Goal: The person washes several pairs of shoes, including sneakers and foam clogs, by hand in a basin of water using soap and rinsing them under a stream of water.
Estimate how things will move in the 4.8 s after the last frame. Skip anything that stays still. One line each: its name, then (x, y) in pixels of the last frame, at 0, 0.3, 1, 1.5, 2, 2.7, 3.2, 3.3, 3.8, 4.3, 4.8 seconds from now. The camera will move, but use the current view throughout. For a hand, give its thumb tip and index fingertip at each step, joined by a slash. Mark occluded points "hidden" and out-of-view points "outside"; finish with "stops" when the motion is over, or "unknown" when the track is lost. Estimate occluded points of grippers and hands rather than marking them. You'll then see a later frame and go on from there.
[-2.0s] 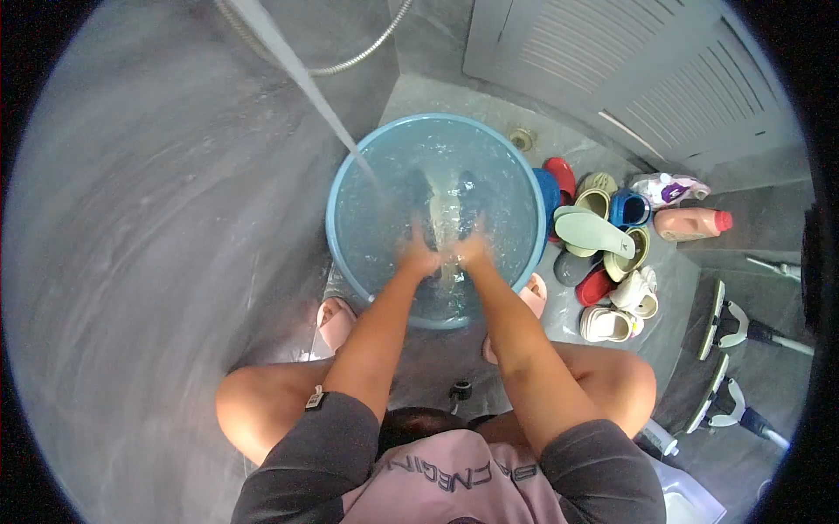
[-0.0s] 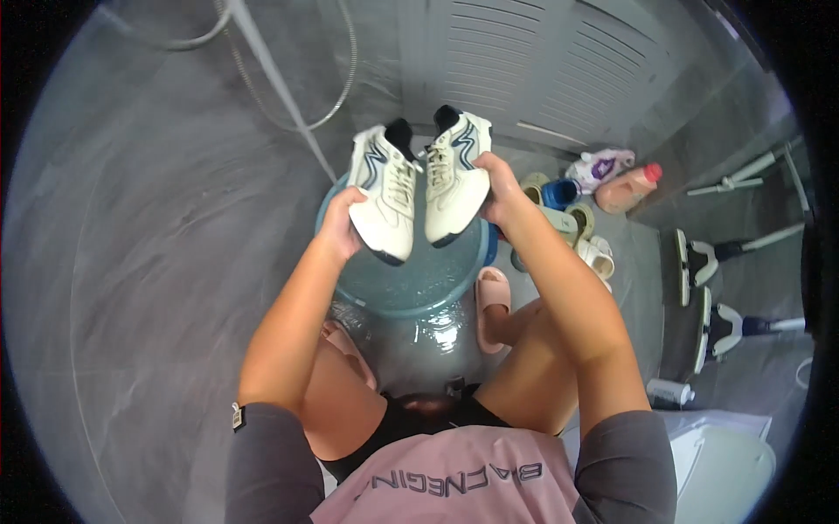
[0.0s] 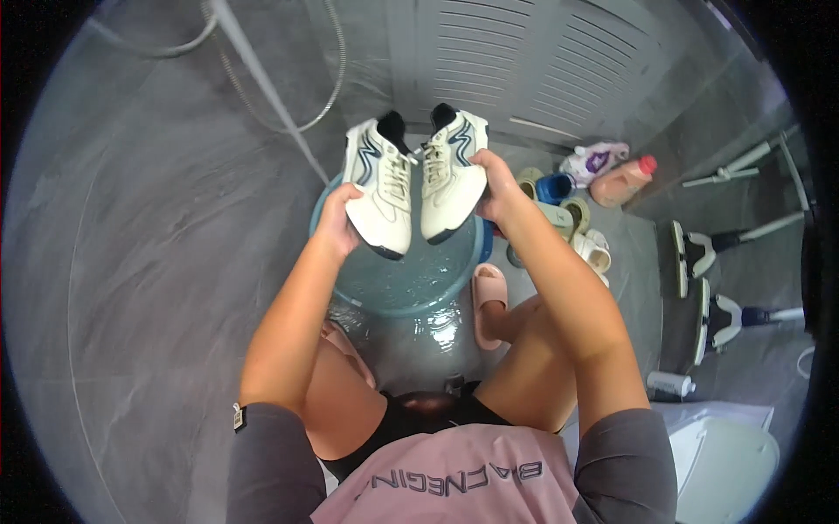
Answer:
white sneaker with navy trim: (379, 187) (481, 172) (516, 201) (438, 209) (426, 205) (443, 152) (584, 212) (596, 216) (592, 224) (619, 236) (619, 236)
white sneaker with navy trim: (451, 176) (547, 167) (558, 232) (573, 231) stops
left hand: (363, 195)/(389, 186) (461, 174)/(480, 170) (494, 203)/(505, 201) (423, 199)/(424, 193) (427, 249)/(423, 191) (420, 150)/(411, 141) (577, 188)/(576, 188) (582, 192)/(578, 194) (484, 211)/(475, 199) (329, 29)/outside unknown
right hand: (474, 158)/(454, 158) (558, 160)/(544, 157) (567, 233)/(576, 229) (462, 173)/(466, 175) (438, 174)/(408, 176) (483, 152)/(496, 155) (603, 244)/(603, 238) (609, 250)/(611, 247) (596, 237)/(602, 245) (347, 38)/outside unknown

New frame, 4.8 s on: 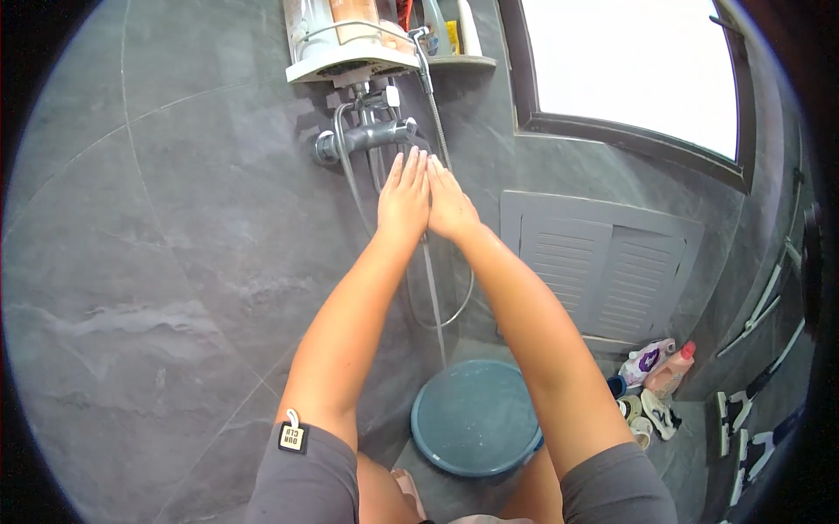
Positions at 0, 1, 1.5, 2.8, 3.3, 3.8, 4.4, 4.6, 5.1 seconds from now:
left hand: (433, 192)/(433, 159) (457, 462)/(460, 464) (461, 457)/(467, 458) (458, 450)/(466, 450) (459, 444)/(467, 444) (457, 443)/(465, 443) (459, 439)/(467, 438) (458, 436)/(467, 435) (460, 428)/(470, 429)
right hand: (433, 194)/(438, 159) (478, 459)/(476, 464) (490, 454)/(486, 459) (493, 449)/(492, 453) (497, 445)/(494, 447) (495, 443)/(492, 446) (497, 439)/(497, 441) (496, 438)/(497, 440) (500, 433)/(499, 433)

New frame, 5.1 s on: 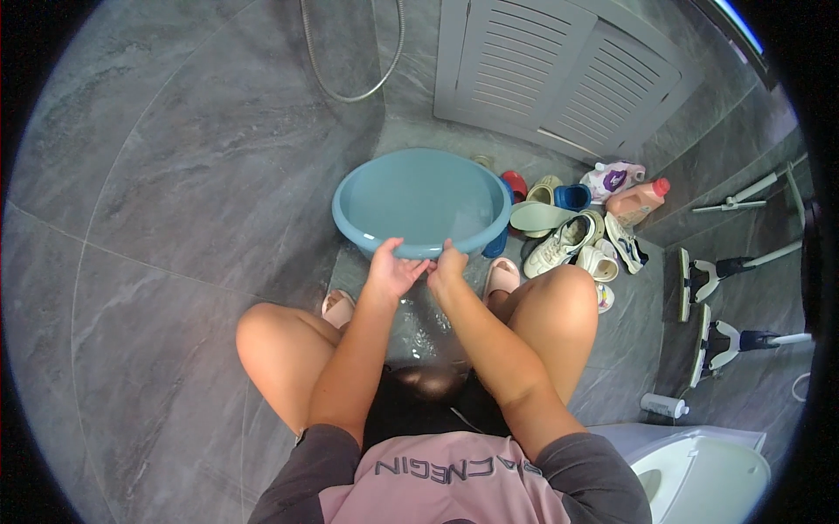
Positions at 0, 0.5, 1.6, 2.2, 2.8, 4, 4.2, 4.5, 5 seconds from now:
round blue plastic basin: (422, 207) (421, 204) (424, 200) (430, 191) (425, 194) (454, 188) (456, 177) (462, 153) (465, 129)
left hand: (400, 238)/(413, 237) (398, 230)/(413, 230) (398, 202)/(422, 210) (399, 187)/(417, 196) (379, 207)/(387, 205) (405, 237)/(413, 243) (408, 233)/(418, 239) (417, 226)/(427, 232) (431, 219)/(438, 221)
right hand: (451, 241)/(449, 241) (448, 231)/(449, 234) (457, 203)/(462, 206) (463, 181)/(467, 186) (460, 186)/(467, 189) (438, 187)/(452, 190) (437, 181)/(452, 183) (430, 174)/(447, 175) (412, 180)/(430, 180)

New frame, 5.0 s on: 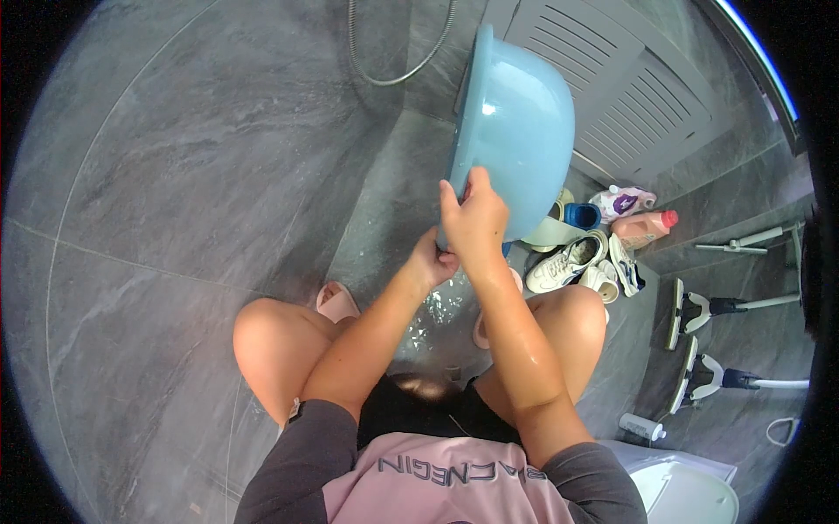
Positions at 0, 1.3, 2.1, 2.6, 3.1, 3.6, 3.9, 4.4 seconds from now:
round blue plastic basin: (509, 139) (478, 141) (442, 200) (421, 214) (432, 217) stops
left hand: (450, 224)/(458, 227) (424, 212)/(429, 214) (396, 257)/(380, 253) (361, 258)/(346, 256) (410, 43)/(406, 30) unknown
right hand: (448, 186)/(467, 189) (494, 186)/(509, 199) (455, 267)/(463, 278) (426, 281)/(438, 303) (431, 26)/(418, 24) unknown

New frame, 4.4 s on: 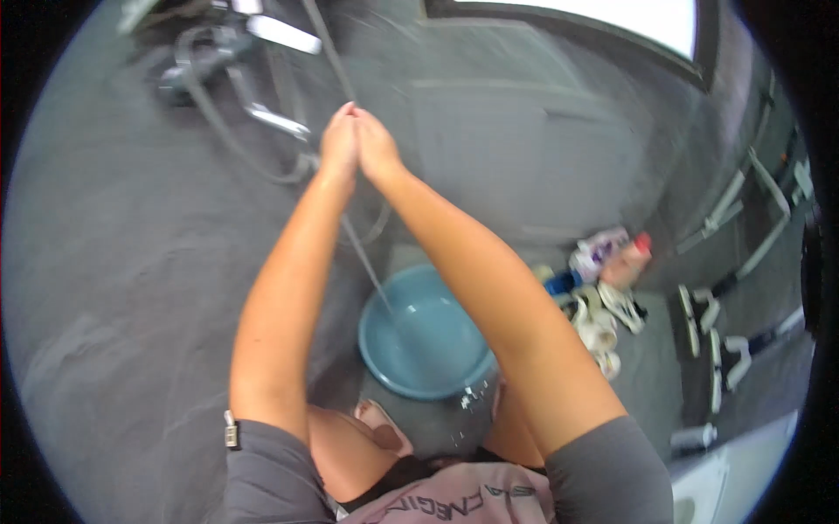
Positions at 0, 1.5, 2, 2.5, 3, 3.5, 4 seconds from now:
white sneaker with navy trim: (623, 307) (623, 307) (623, 307) (623, 307) (623, 307) (615, 315) (602, 278)
white sneaker with navy trim: hidden (495, 292) (442, 342) (439, 335) (452, 337) stops
left hand: (357, 110)/(366, 106) (497, 301)/(488, 285) (444, 354)/(440, 344) (467, 327)/(464, 318) (557, 304)/(558, 294) (613, 334)/(613, 323) (585, 278)/(587, 283)
right hand: (367, 118)/(360, 110) (513, 264)/(511, 264) (456, 327)/(453, 325) (498, 309)/(494, 307) (596, 301)/(593, 300) (614, 331)/(621, 331) (610, 297)/(616, 294)

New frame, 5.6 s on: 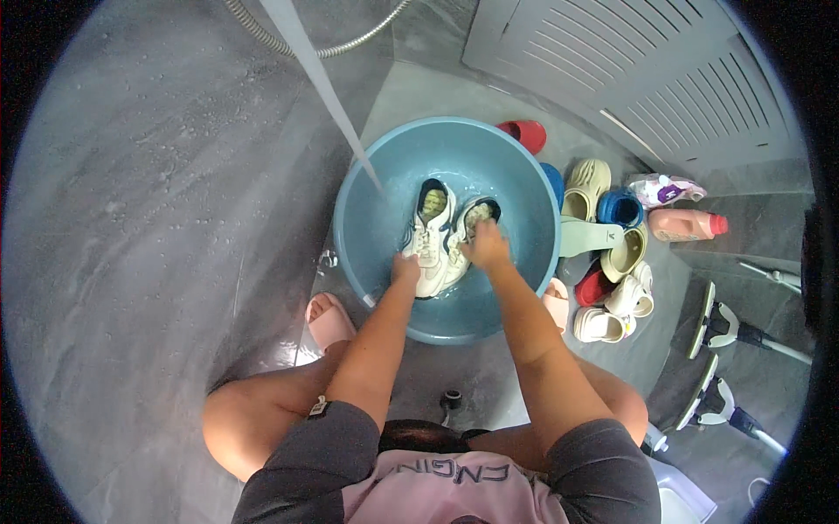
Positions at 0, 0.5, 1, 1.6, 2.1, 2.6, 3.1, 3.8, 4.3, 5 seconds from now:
white sneaker with navy trim: (429, 238) (422, 242) (406, 242) (410, 248) (401, 264) stops
white sneaker with navy trim: (464, 240) (465, 233) (468, 210) (455, 223) (449, 230) (460, 242) stops
left hand: (423, 255)/(408, 253) (411, 264)/(402, 265) (396, 258)/(378, 266) (406, 254)/(376, 230) (371, 234)/(344, 214) (333, 227)/(331, 205) (327, 210)/(335, 197) (377, 171)/(383, 170) (358, 175)/(368, 174) (451, 188)/(451, 187)
right hand: (474, 240)/(482, 221) (473, 232)/(469, 228) (469, 227)/(475, 201) (459, 263)/(472, 234) (464, 248)/(473, 220) (475, 237)/(486, 201) (467, 225)/(475, 200) (431, 213)/(441, 195) (447, 229)/(456, 209) (447, 219)/(456, 204)

